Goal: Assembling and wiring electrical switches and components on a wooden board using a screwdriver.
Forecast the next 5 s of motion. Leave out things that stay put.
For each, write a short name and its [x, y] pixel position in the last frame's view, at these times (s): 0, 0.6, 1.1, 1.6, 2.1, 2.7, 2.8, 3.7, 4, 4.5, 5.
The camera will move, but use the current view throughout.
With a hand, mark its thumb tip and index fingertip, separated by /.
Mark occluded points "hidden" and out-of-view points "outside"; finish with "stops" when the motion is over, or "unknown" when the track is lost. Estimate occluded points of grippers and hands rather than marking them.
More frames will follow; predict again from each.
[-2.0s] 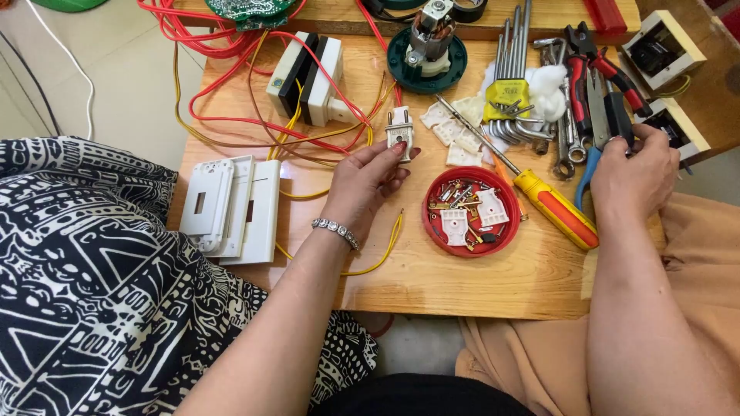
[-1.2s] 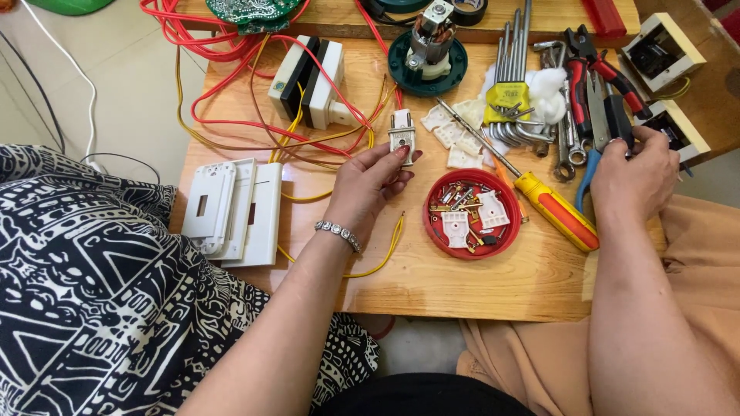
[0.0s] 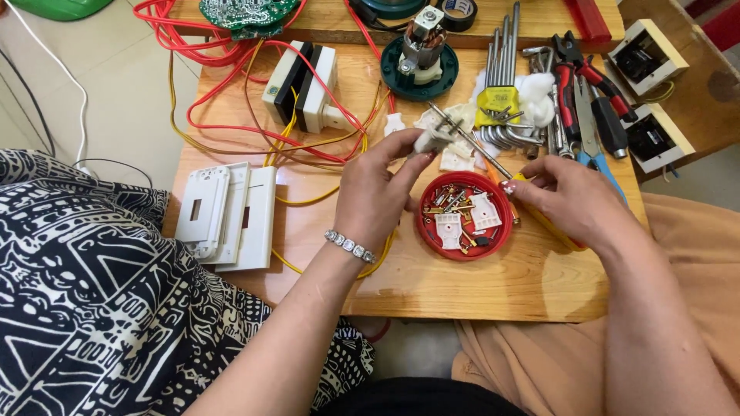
grey-white two-pin plug with exposed insides: [432, 140] [379, 137] [367, 135] [371, 137] [369, 138] [369, 136] [371, 140] [370, 146] [368, 145] stops
yellow and red screwdriver: [518, 183] [522, 177] [519, 205] [482, 226] [477, 224] [469, 219] [470, 220] [469, 220] [471, 214] [471, 206] [493, 208]
left hand: [426, 161]/[427, 137] [374, 155]/[371, 137] [368, 152]/[369, 144] [370, 155]/[372, 147] [367, 156]/[366, 139] [368, 153]/[372, 150] [368, 157]/[369, 148] [367, 163]/[365, 153] [365, 162]/[366, 154] [364, 160]/[363, 158] [351, 124]/[355, 135]
right hand: [515, 190]/[529, 180] [532, 188]/[532, 177] [526, 218]/[509, 216] [489, 233]/[476, 252] [507, 235]/[476, 235] [508, 216]/[464, 232] [511, 217]/[496, 253] [503, 215]/[489, 239] [490, 227]/[491, 217] [481, 221]/[484, 187] [533, 229]/[505, 222]

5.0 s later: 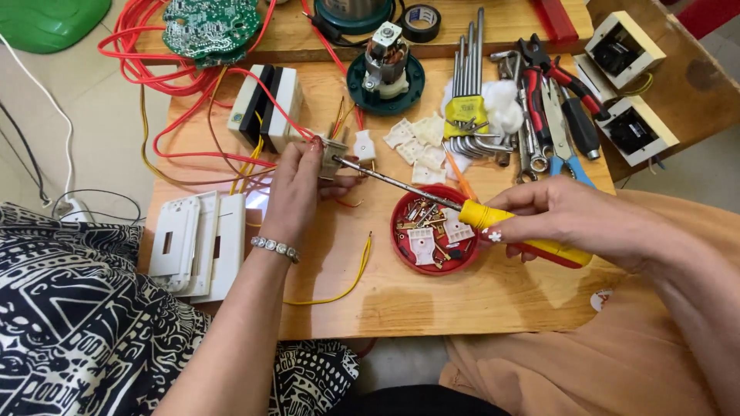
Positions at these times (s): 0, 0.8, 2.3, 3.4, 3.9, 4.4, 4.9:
grey-white two-pin plug with exposed insides: [331, 158] [339, 173] [337, 183] [331, 185] hidden hidden hidden
yellow and red screwdriver: [471, 213] [479, 216] [465, 239] [458, 228] [472, 234] [460, 254] [461, 249]
left hand: [315, 143]/[322, 152] [326, 158]/[339, 171] [328, 157]/[343, 193] [329, 160]/[345, 198] [325, 168]/[339, 195] [323, 161]/[338, 199] [326, 164]/[345, 203]
right hand: [499, 236]/[475, 230] [507, 235]/[482, 219] [490, 233]/[496, 269] [478, 249]/[468, 223] [494, 244]/[479, 249] [485, 257]/[463, 272] [478, 263]/[470, 265]

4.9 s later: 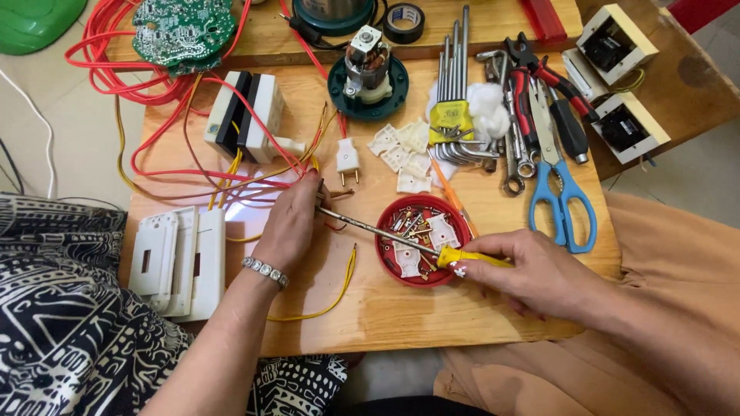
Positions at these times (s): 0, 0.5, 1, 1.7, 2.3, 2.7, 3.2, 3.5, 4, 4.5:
grey-white two-pin plug with exposed insides: hidden [311, 192] [357, 209] [374, 186] [360, 168] [362, 197] stops
yellow and red screwdriver: [449, 257] [475, 203] [466, 189] [460, 190] stops
white two-pin plug with red cord: [347, 155] [347, 155] [347, 155] [347, 155] [347, 155] [347, 155] [347, 155] [334, 150] [367, 200] [386, 159]
left hand: [310, 172]/[332, 211] [292, 152]/[334, 175] [335, 163]/[374, 194] [381, 207]/[364, 173] [356, 191]/[344, 162] [352, 197]/[344, 171] [354, 176]/[361, 153] [354, 180]/[349, 170] [375, 184]/[377, 200] [360, 172]/[378, 171]
right hand: [465, 270]/[458, 272] [479, 221]/[493, 200] [477, 199]/[493, 181] [390, 174]/[392, 166] [399, 158]/[394, 163] [409, 157]/[402, 159] [426, 163]/[417, 155] [428, 167]/[419, 156] [369, 219]/[362, 182] [362, 223]/[376, 228]

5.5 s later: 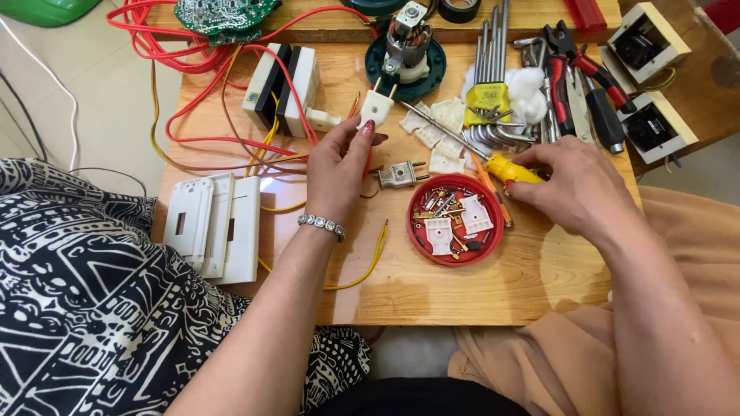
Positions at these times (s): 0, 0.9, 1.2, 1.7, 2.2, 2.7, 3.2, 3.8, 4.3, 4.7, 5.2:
yellow and red screwdriver: [498, 166] [512, 188] [501, 192] [494, 193] [490, 200] [494, 200] [507, 193] [512, 188] [526, 145] [587, 129] [571, 137]
white two-pin plug with red cord: [375, 109] [371, 117] [368, 117] [364, 115] [365, 118] [370, 123] [375, 129] [377, 124] [365, 121] [369, 121] [374, 120]
left hand: [366, 133]/[366, 121] [375, 140]/[362, 123] [369, 142]/[356, 121] [367, 140]/[358, 111] [367, 143]/[354, 118] [369, 147]/[358, 126] [372, 152]/[367, 129] [375, 150]/[370, 124] [370, 143]/[362, 124] [375, 141]/[359, 128] [378, 142]/[361, 127]
right hand: [513, 189]/[519, 163] [527, 212]/[521, 184] [518, 212]/[507, 192] [519, 210]/[497, 193] [522, 195]/[501, 224] [516, 198]/[496, 222] [506, 220]/[505, 180] [546, 192]/[527, 214] [538, 177]/[543, 147] [597, 154]/[603, 137] [532, 156]/[542, 158]

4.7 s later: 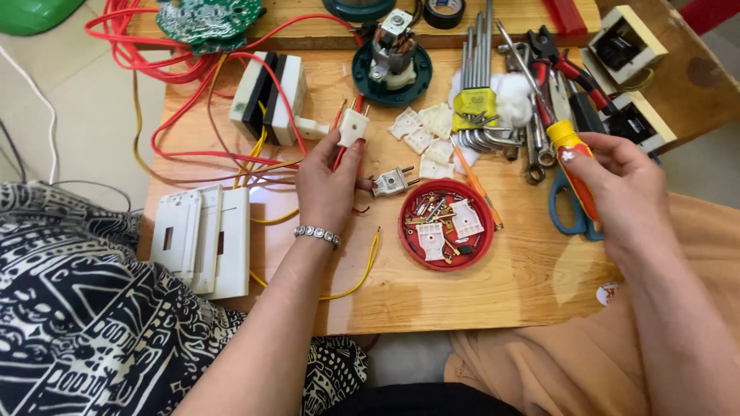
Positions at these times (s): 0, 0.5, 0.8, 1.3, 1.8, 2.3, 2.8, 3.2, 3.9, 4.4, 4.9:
yellow and red screwdriver: [562, 134] [547, 143] [539, 148] stops
white two-pin plug with red cord: [351, 128] [357, 127] [361, 133] [364, 132] [367, 135] [368, 133] [366, 133] [368, 132] [367, 133] [369, 135] [375, 135]
thin orange tester screwdriver: [475, 181] [475, 181] [477, 180] [421, 163] [415, 160] [417, 160] [413, 166] [415, 161] [411, 164] [412, 158] [421, 165]
left hand: [358, 148]/[343, 135] [361, 149]/[344, 134] [362, 155]/[347, 137] [368, 155]/[355, 134] [370, 157]/[358, 134] [373, 157]/[361, 131] [371, 160]/[359, 132] [375, 158]/[363, 132] stops
right hand: [573, 157]/[578, 141] [511, 160]/[522, 162] [482, 194]/[489, 194] [436, 178]/[434, 168] [427, 170]/[428, 165] [431, 170]/[429, 164] [418, 177]/[422, 172] [420, 171]/[430, 167] [420, 166]/[413, 179] [415, 165]/[416, 162] [433, 170]/[424, 184]

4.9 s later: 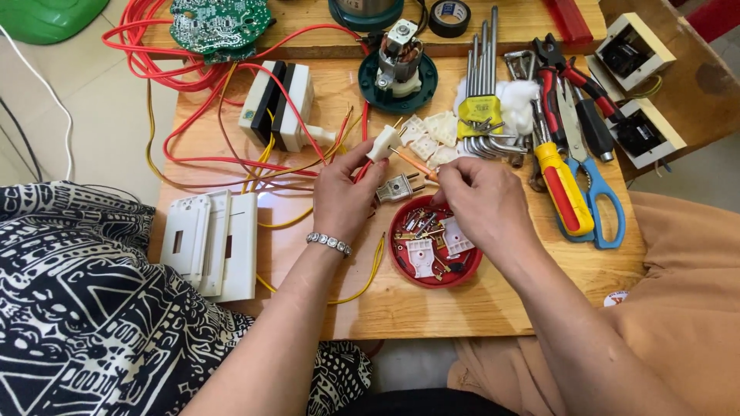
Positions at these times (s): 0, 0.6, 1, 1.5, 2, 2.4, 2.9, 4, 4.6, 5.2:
white two-pin plug with red cord: [384, 142] [385, 144] [389, 146] [387, 146] [386, 145] [387, 146] [387, 147] [389, 149] [411, 160] [415, 184]
thin orange tester screwdriver: [430, 173] [433, 169] [438, 177] [436, 169] [438, 171] [439, 170] [440, 172] [442, 180] [467, 183] [495, 210]
left hand: [383, 168]/[373, 142] [383, 170]/[374, 143] [387, 171]/[378, 145] [386, 172]/[378, 145] [386, 170]/[375, 144] [386, 170]/[375, 145] [387, 171]/[378, 144] [389, 173]/[382, 146] [403, 184]/[405, 159] [413, 195]/[415, 178]
right hand: [442, 177]/[432, 190] [438, 177]/[434, 170] [453, 178]/[438, 187] [449, 179]/[440, 164] [440, 184]/[439, 167] [447, 180]/[439, 165] [446, 190]/[441, 165] [454, 178]/[439, 195] [479, 195]/[469, 182] [464, 224]/[481, 232]

